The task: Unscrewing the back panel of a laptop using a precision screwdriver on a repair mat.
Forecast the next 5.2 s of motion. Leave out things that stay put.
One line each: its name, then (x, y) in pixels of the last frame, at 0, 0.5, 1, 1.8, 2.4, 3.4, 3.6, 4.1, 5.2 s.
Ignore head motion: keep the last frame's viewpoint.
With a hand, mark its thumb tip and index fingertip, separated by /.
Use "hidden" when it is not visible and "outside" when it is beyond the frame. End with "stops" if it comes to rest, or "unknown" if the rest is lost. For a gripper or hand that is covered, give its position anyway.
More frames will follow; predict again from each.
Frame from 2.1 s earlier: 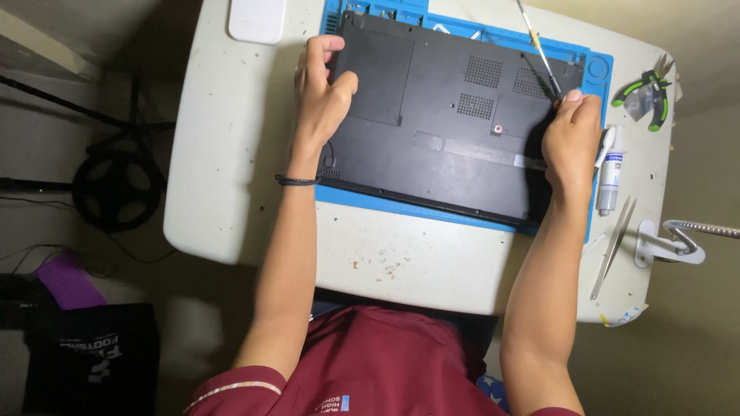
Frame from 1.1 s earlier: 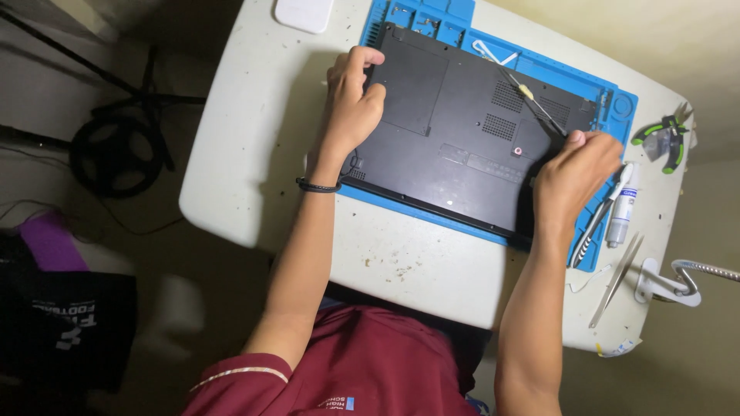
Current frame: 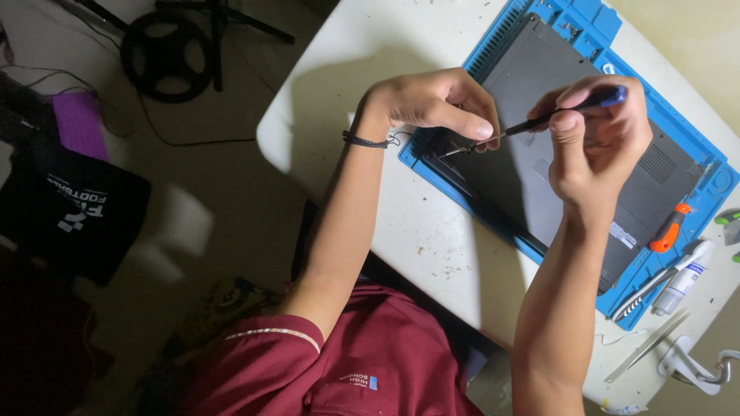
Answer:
precision screwdriver with blue cap: (523, 127) (511, 122) (499, 128) (489, 117) (476, 124) (491, 115) (499, 113) (503, 119) (493, 107)
left hand: (487, 136)/(495, 148) (489, 144)/(505, 152) (478, 148)/(498, 145) (482, 148)/(478, 130) (476, 150)/(465, 127) (487, 131)/(484, 127) (492, 134)/(483, 131) (489, 123)/(506, 119) (487, 123)/(492, 110)
right hand: (562, 109)/(572, 102) (529, 112)/(534, 105) (522, 131)/(491, 108) (497, 123)/(501, 98) (498, 127)/(472, 102) (512, 109)/(501, 78) (531, 122)/(506, 73) (541, 102)/(525, 76) (534, 91)/(510, 62)

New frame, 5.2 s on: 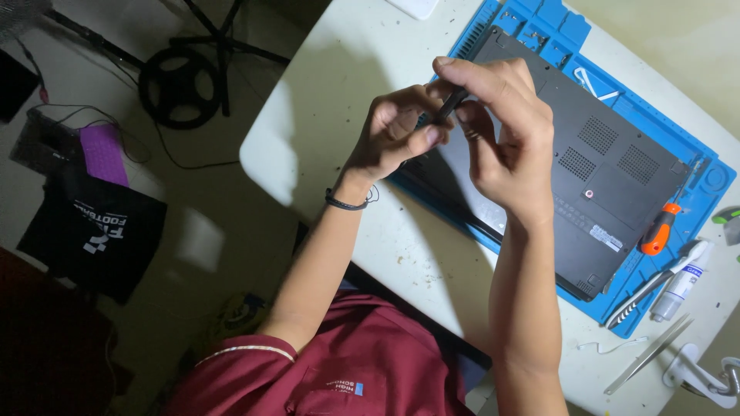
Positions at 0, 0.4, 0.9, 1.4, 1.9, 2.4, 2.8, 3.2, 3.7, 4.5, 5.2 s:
precision screwdriver with blue cap: (439, 118) (442, 124) (611, 149) (637, 176) (640, 182) (590, 193) (544, 189) (518, 191) (502, 180) (521, 192) (517, 182)
left hand: (440, 134)/(443, 121) (428, 120)/(443, 115) (488, 159)/(485, 154) (547, 142)/(555, 145) (582, 182)/(592, 186) (549, 170)/(554, 179) (528, 192)/(536, 192) (508, 197)/(519, 201) (504, 210)/(519, 175) (506, 218)/(509, 187) (508, 212)/(521, 182)
right hand: (475, 102)/(442, 76) (465, 99)/(462, 82) (707, 136)/outside (738, 181)/outside (727, 187)/outside (655, 186)/(675, 161) (586, 186)/(588, 162) (535, 176)/(524, 180) (523, 185)/(513, 178) (529, 195)/(532, 169) (532, 186)/(535, 169)

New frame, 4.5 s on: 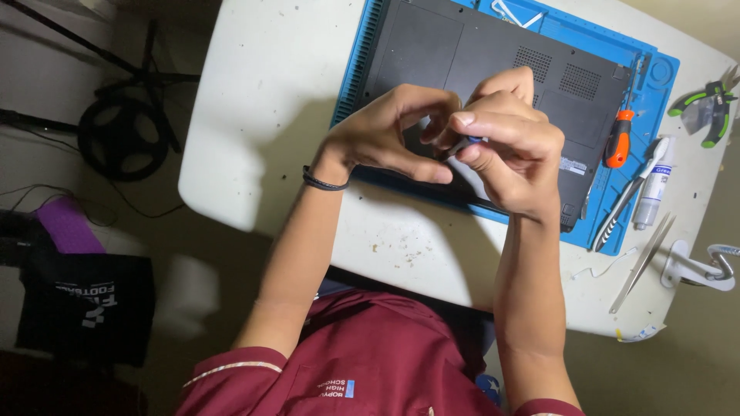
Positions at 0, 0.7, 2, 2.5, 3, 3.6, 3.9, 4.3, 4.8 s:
precision screwdriver with blue cap: (456, 148) (448, 139) (452, 137) (565, 106) (606, 106) (617, 118) (630, 127) (613, 166) (600, 167)
left hand: (451, 178)/(445, 146) (452, 172)/(454, 138) (456, 160)/(468, 132) (464, 142)/(473, 129) (482, 152)/(486, 146) (540, 147)/(553, 141) (570, 145)/(596, 138) (586, 176)/(595, 170) (583, 179)/(587, 168)
right hand: (462, 150)/(456, 122) (460, 140)/(459, 121) (471, 123)/(464, 95) (638, 83)/(692, 39) (687, 83)/(736, 52) (696, 89)/(737, 61) (712, 94)/outside (670, 144)/(671, 123) (639, 151)/(629, 138)

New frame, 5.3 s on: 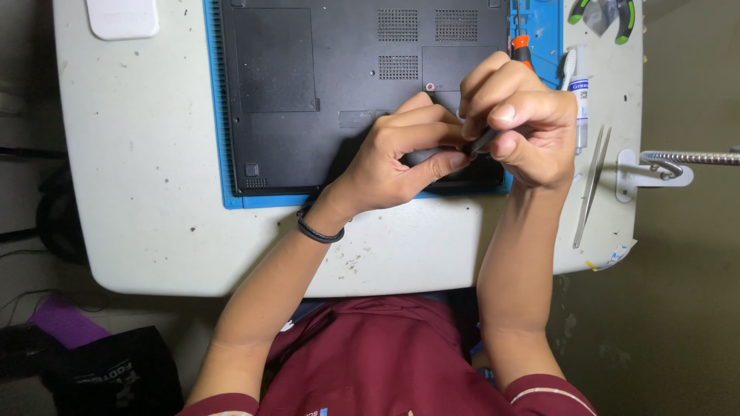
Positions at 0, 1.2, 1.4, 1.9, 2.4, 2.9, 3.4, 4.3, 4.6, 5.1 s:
precision screwdriver with blue cap: (479, 146) (481, 162) (486, 164) (480, 153) (482, 154) (483, 154) (475, 151) (481, 161) (476, 154) (536, 104)
left hand: (466, 158)/(470, 151) (490, 176)/(461, 162) (473, 172)/(481, 164) (483, 169)/(446, 161) (485, 169)/(463, 155) (471, 172)/(473, 155) (479, 163)/(470, 143) (472, 172)/(468, 163) (459, 171)/(467, 144) (434, 169)/(429, 169)
right hand: (499, 141)/(494, 119) (512, 173)/(513, 162) (517, 150)/(513, 162) (494, 163)/(501, 138) (503, 160)/(518, 139) (504, 149)/(501, 140) (533, 131)/(507, 120) (504, 150)/(499, 140) (510, 136)/(507, 118) (634, 56)/(660, 13)

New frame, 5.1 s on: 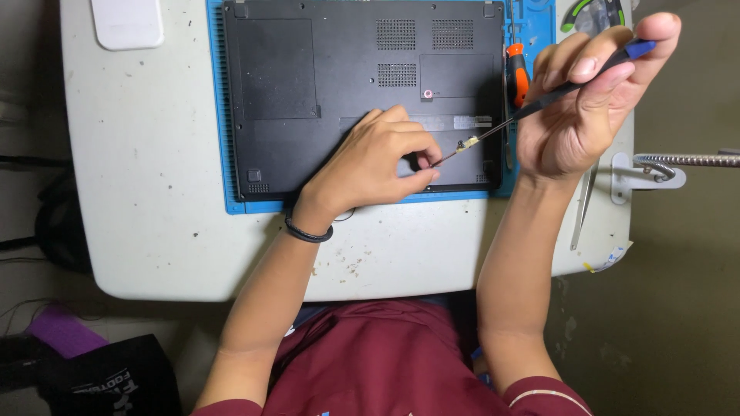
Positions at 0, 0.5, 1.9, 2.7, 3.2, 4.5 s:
precision screwdriver with blue cap: (532, 109) (526, 104) (558, 143) (557, 149) (547, 176) (562, 151)
left hand: (434, 172)/(429, 172) (455, 143)/(452, 143) (548, 159)/(543, 150) (549, 160)/(538, 160) (537, 176)/(512, 172) (547, 162)/(540, 151)
right hand: (624, 61)/(648, 21) (607, 53)/(622, 16) (607, 110)/(595, 104) (605, 125)/(597, 120) (577, 154)/(578, 172) (598, 159)/(598, 140)

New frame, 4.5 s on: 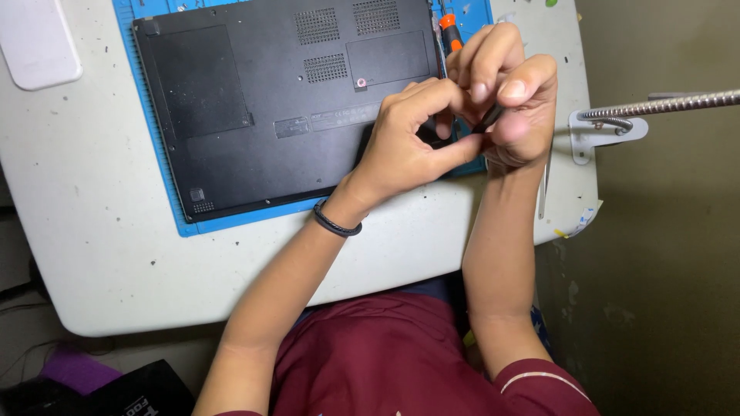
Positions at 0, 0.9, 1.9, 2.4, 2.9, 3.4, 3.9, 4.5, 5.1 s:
precision screwdriver with blue cap: (484, 122) (475, 120) (475, 111) (444, 52) (380, 34) (359, 57) (340, 119) (297, 55) (136, 143)
left hand: (481, 135)/(468, 125) (484, 133)/(451, 128) (471, 136)/(460, 106) (357, 140)/(355, 122) (280, 106)/(284, 101) (315, 103)/(308, 71) (306, 113)/(299, 91) (339, 122)/(335, 90) (368, 114)/(360, 93)
right hand: (513, 126)/(510, 105) (523, 114)/(488, 92) (491, 99)/(493, 73) outside outside (435, 2)/outside (352, 124)/(348, 119) (318, 84)/(311, 72) (155, 174)/(154, 174)

